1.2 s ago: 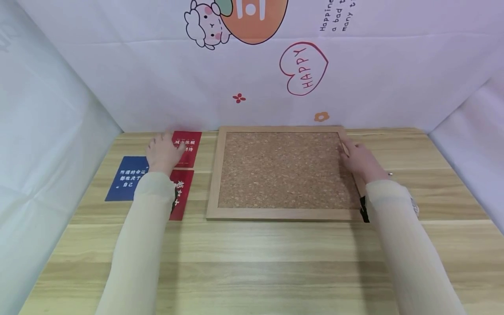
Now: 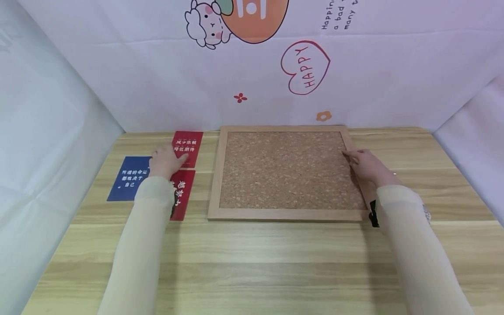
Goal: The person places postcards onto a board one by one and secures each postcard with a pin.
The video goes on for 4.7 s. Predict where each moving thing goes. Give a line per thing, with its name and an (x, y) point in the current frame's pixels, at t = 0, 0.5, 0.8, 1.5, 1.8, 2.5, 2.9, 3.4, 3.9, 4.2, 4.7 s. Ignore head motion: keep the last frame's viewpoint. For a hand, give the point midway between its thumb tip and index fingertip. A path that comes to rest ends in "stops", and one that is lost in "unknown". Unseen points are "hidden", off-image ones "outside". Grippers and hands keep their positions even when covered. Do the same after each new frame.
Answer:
red postcard with two lines of white text: (186, 150) (186, 149) (186, 150) (186, 149) (186, 149) (188, 143) (194, 139) (206, 135) (225, 140) (236, 147) (243, 158)
left hand: (184, 152) (184, 152) (184, 154) (187, 161) (186, 156) (184, 143) (188, 139) (199, 137) (219, 143) (230, 151) (237, 163)

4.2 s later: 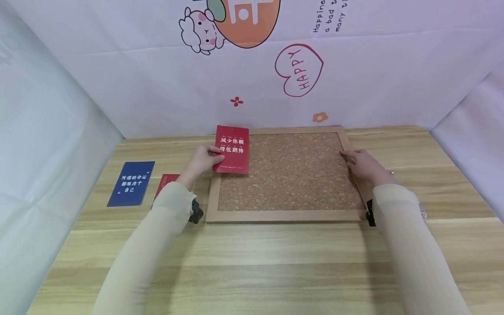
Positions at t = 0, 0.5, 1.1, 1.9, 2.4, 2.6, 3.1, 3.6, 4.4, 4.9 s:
red postcard with two lines of white text: (232, 150) (238, 160) (240, 165) (242, 168) stops
left hand: (227, 154) (234, 165) (236, 167) (241, 166) (242, 168) (241, 169) stops

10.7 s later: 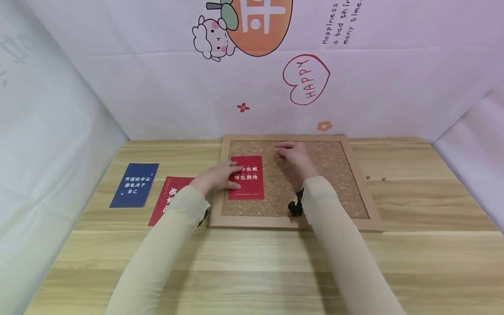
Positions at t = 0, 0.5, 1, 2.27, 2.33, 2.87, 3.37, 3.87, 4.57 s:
small metal pin: (276, 148) (259, 155) (249, 159) stops
right hand: (281, 148) (264, 155) (254, 159) (249, 158) (250, 158) (252, 157) stops

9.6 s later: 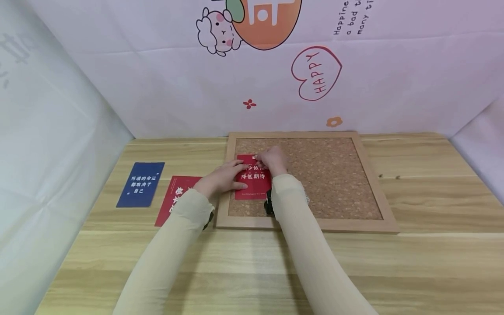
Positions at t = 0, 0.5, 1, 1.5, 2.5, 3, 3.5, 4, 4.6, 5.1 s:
right hand: (262, 159) (264, 161) (260, 163) (269, 159) (340, 156) (359, 159) (364, 164) stops

